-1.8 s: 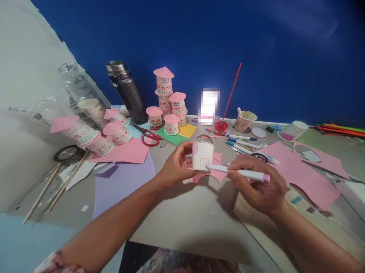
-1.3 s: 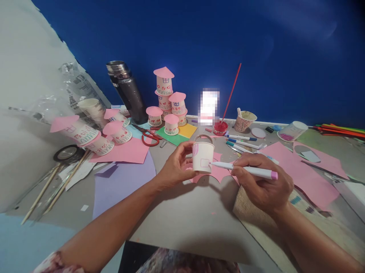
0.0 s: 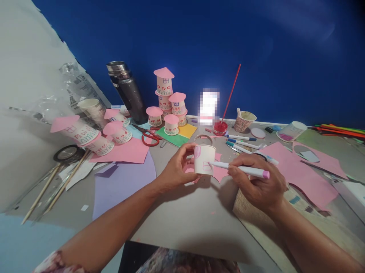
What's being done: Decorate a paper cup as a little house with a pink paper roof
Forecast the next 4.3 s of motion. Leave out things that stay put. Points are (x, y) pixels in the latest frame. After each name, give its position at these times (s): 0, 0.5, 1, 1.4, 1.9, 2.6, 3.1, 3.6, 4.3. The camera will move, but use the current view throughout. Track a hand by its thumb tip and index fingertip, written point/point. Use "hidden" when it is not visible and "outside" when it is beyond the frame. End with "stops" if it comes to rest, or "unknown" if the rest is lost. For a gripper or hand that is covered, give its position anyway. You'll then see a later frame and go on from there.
white paper cup with pink drawings: (205, 160) (203, 158) (202, 160) (207, 163) (199, 182) (206, 158) (204, 159) (205, 163) (206, 164)
white marker with pink end: (240, 168) (237, 172) (245, 154) (236, 148) (232, 162) (231, 162) (251, 161) (241, 169) (242, 166)
left hand: (204, 177)/(199, 149) (205, 176)/(198, 148) (204, 174)/(198, 147) (203, 180)/(200, 148) (182, 177)/(212, 166) (205, 178)/(196, 143) (204, 175)/(199, 144) (199, 176)/(200, 145) (200, 177)/(202, 146)
right hand: (232, 164)/(231, 171) (231, 167)/(228, 176) (239, 152)/(236, 152) (229, 151)/(226, 145) (222, 169)/(221, 167) (225, 167)/(220, 168) (243, 162)/(237, 153) (232, 168)/(229, 164) (232, 165)/(228, 162)

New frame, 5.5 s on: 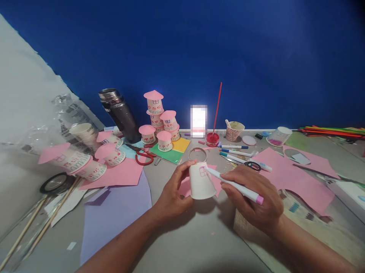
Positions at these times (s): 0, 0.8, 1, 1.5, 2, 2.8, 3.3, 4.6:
white marker with pink end: (234, 184) (238, 183) (235, 185) (237, 184) (237, 184) (246, 177) (243, 174) (240, 183)
left hand: (197, 194)/(195, 163) (198, 195)/(196, 164) (197, 196)/(195, 165) (197, 196)/(196, 165) (197, 196)/(196, 165) (197, 197)/(196, 164) (203, 201)/(199, 166) (199, 201)/(198, 165)
right hand: (224, 182)/(220, 181) (229, 179)/(225, 180) (226, 182)/(222, 183) (227, 181)/(224, 182) (228, 179)/(224, 181) (239, 169)/(234, 175) (238, 169)/(233, 174) (235, 177)/(228, 183)

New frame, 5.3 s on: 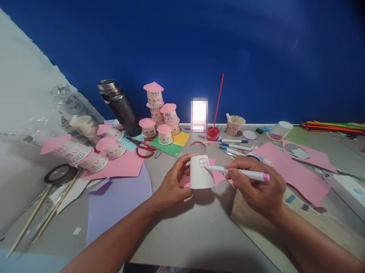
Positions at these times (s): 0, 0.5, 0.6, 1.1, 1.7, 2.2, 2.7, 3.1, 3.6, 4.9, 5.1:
white marker with pink end: (237, 172) (240, 171) (240, 170) (237, 174) (235, 172) (236, 172) (237, 175) (236, 173) (237, 177) (211, 158) (213, 156)
left hand: (197, 191)/(198, 157) (198, 190)/(196, 158) (199, 190)/(196, 158) (196, 192)/(199, 158) (195, 193)/(202, 159) (196, 194)/(202, 161) (195, 194)/(202, 160) (197, 194)/(202, 162) (197, 194)/(201, 161) (200, 191)/(195, 154) (200, 190)/(191, 150)
right hand: (231, 166)/(228, 173) (235, 164)/(232, 173) (235, 164)/(231, 172) (231, 167)/(225, 176) (229, 166)/(223, 173) (230, 167)/(224, 173) (231, 169)/(225, 179) (228, 169)/(225, 176) (230, 171)/(225, 180) (203, 192)/(201, 159) (204, 196)/(204, 152)

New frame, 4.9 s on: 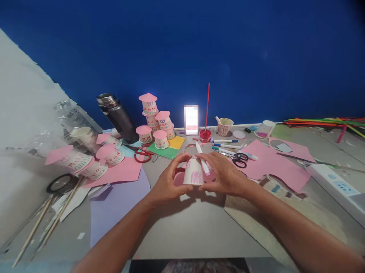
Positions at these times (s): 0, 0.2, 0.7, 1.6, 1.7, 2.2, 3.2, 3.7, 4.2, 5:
white marker with pink end: (202, 158) (204, 155) (205, 155) (220, 159) (218, 161) (218, 159) (220, 161) (220, 164) (218, 165) (216, 164)
left hand: (193, 187)/(188, 155) (194, 186)/(185, 151) (193, 189)/(189, 155) (189, 186)/(189, 157) (189, 186)/(190, 158) (189, 188)/(189, 158) (189, 187)/(190, 159) (189, 189)/(190, 158) (191, 187)/(191, 159) (193, 196)/(193, 164)
right hand: (197, 189)/(194, 159) (197, 191)/(195, 153) (197, 190)/(197, 154) (214, 158)/(211, 161) (214, 159)/(210, 162) (213, 158)/(210, 160) (215, 160)/(211, 161) (214, 162)/(213, 171) (212, 163)/(208, 167) (211, 163)/(206, 165)

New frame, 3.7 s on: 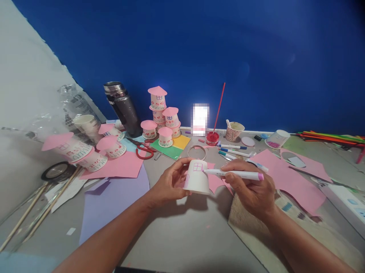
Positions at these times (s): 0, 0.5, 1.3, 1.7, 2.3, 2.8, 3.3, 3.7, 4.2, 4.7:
white paper cup with pink drawings: (197, 177) (198, 178) (200, 183) (200, 184) (200, 184) (200, 183) (200, 181) (200, 183) (202, 186) (202, 187)
left hand: (195, 197)/(198, 162) (197, 195)/(198, 163) (197, 203)/(199, 168) (197, 205)/(200, 169) (197, 205)/(201, 170) (196, 203)/(200, 168) (196, 201)/(199, 166) (196, 203)/(199, 167) (198, 206)/(202, 171) (198, 206)/(203, 171)
right hand: (227, 171)/(226, 181) (225, 172)/(220, 176) (223, 171)/(218, 173) (221, 172)/(216, 174) (222, 173)/(216, 176) (224, 177)/(218, 180) (227, 170)/(225, 180) (231, 167)/(227, 174) (225, 171)/(221, 176) (225, 171)/(221, 177)

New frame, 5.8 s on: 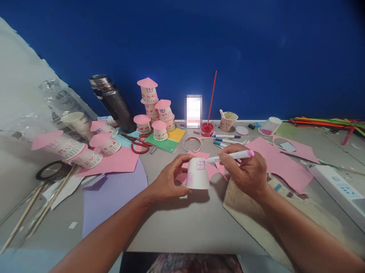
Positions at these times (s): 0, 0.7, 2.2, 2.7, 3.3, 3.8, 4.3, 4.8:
white marker with pink end: (230, 157) (231, 150) (218, 162) (220, 162) (223, 160) (226, 157) (226, 153) (226, 159)
left hand: (193, 192)/(198, 160) (192, 184)/(195, 156) stops
right hand: (222, 152)/(219, 160) (224, 147)/(220, 151) (212, 159)/(210, 165) (213, 159)/(210, 165) (217, 156)/(214, 163) (220, 153)/(217, 160) (222, 148)/(220, 156) (220, 156)/(217, 161)

